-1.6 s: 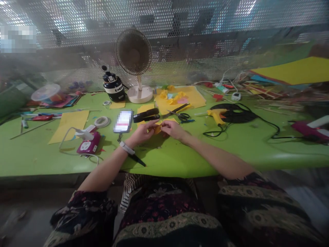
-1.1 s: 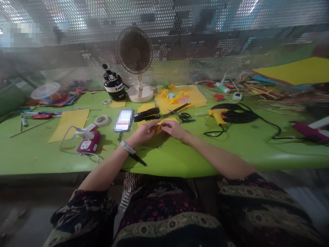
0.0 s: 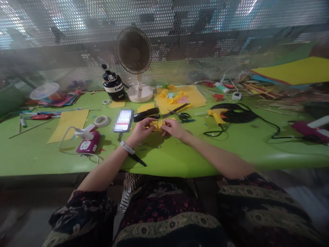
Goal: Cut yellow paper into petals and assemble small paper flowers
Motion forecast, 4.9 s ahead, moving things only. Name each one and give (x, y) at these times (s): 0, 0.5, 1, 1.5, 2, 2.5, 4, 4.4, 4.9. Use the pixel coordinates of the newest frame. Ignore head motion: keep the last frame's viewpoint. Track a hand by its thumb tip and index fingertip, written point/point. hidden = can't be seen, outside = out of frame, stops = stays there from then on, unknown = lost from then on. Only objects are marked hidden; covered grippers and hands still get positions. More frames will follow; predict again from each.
right hand: (158, 127)/(160, 127) (161, 125)/(159, 123) (159, 127)/(153, 124) (159, 123)/(157, 122) (158, 125)/(156, 125) (165, 119)/(161, 116) (162, 124)/(157, 123) stops

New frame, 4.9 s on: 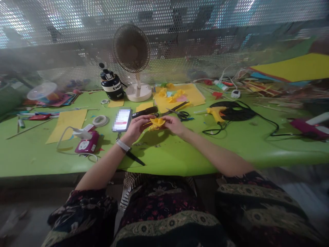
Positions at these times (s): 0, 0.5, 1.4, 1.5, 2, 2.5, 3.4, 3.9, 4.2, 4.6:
left hand: (149, 121)/(153, 118) (153, 126)/(157, 124) (152, 126)/(154, 128) (152, 126)/(154, 128) (155, 129)/(158, 128) (156, 141)/(156, 117) unknown
right hand: (159, 123)/(157, 121) (160, 125)/(155, 123) (160, 125)/(158, 127) (160, 125)/(158, 127) (159, 128)/(156, 130) (156, 136)/(153, 118) (155, 126)/(154, 116) (159, 129)/(155, 119) (160, 128)/(154, 120) (160, 125)/(156, 118)

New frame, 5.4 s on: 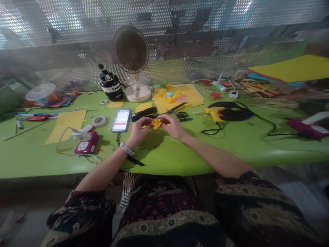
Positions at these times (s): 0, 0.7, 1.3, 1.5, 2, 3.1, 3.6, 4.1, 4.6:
small yellow paper piece: hidden hidden hidden hidden (140, 125) (138, 118) (141, 117) (150, 119) (149, 124)
black-handled scissors: (180, 115) (180, 115) (180, 115) (180, 115) (180, 115) (181, 115) (170, 109) (164, 116) (164, 116)
left hand: (152, 127)/(153, 122) (152, 127)/(152, 122) (154, 127)/(153, 118) (154, 127)/(152, 113) (139, 124)/(137, 121) (139, 117)/(136, 118) (143, 116)/(137, 115) (151, 120)/(151, 115) (155, 125)/(153, 124)
right hand: (159, 125)/(156, 120) (160, 124)/(156, 120) (158, 125)/(155, 120) (159, 124)/(156, 118) (172, 116)/(169, 114) (183, 118)/(185, 119) (168, 114)/(171, 106) (156, 122)/(163, 104) (156, 122)/(161, 109)

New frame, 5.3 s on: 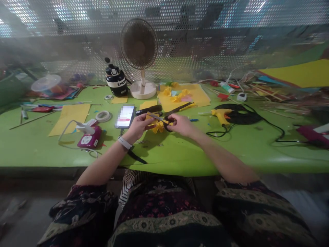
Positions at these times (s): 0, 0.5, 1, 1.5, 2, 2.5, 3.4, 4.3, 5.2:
black-handled scissors: (162, 121) (171, 122) (169, 122) (168, 122) (168, 122) (167, 122) (167, 123) stops
left hand: (155, 119)/(154, 117) (155, 118)/(153, 115) (155, 118)/(153, 114) (156, 120)/(155, 117) (157, 120)/(155, 117) (156, 120)/(155, 118) (157, 122)/(156, 119) (157, 124)/(157, 121) (153, 123)/(157, 110)
right hand: (166, 128)/(166, 121) (167, 127)/(172, 126) (166, 127)/(171, 127) (167, 131)/(171, 129) (167, 130)/(172, 128) (168, 131)/(172, 128) (167, 131)/(171, 129) stops

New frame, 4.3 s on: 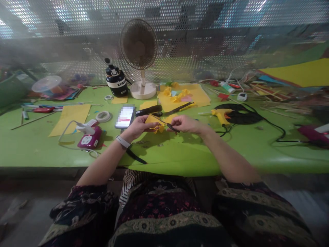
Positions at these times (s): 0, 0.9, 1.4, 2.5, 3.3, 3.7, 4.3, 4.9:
small yellow paper piece: (152, 120) (153, 123) (153, 126) (149, 134) stops
black-handled scissors: (167, 124) (166, 126) (166, 126) (186, 110) stops
thin yellow paper strip: hidden hidden hidden (142, 108) (160, 121) (157, 125) (158, 123) (160, 117)
left hand: (157, 124)/(157, 121) (153, 123)/(157, 110) (153, 123)/(158, 114) (144, 111)/(146, 108) (152, 116)/(156, 111) (155, 116)/(160, 113) (150, 112)/(156, 107) (153, 118)/(155, 119)
right hand: (166, 131)/(170, 130) (164, 131)/(171, 132) (163, 132)/(171, 132) (184, 115)/(189, 113) (161, 122)/(164, 123) (157, 123)/(165, 125) (162, 122)/(162, 123) (166, 116)/(168, 119)

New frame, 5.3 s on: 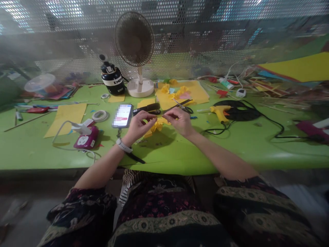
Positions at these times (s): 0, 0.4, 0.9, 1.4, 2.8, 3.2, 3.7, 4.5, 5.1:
thin yellow paper strip: (159, 117) (154, 110) (153, 109) (154, 110) (157, 113) (156, 111) (157, 118) stops
blue pen-like tool: (193, 118) (193, 118) (186, 123) (170, 117) (166, 120) (167, 120) (167, 121) stops
left hand: (156, 120)/(158, 119) (153, 115)/(152, 116) (152, 114)/(152, 115) (152, 114)/(152, 116) (154, 118)/(155, 115) (155, 118)/(155, 115) (155, 119)/(156, 116) stops
right hand: (162, 116)/(164, 119) (183, 115)/(182, 115) (190, 122)/(188, 121) (173, 120)/(171, 117) (162, 123)/(160, 121) (163, 123)/(160, 121) (163, 123)/(160, 121) (163, 124)/(161, 124) (163, 126)/(159, 125)

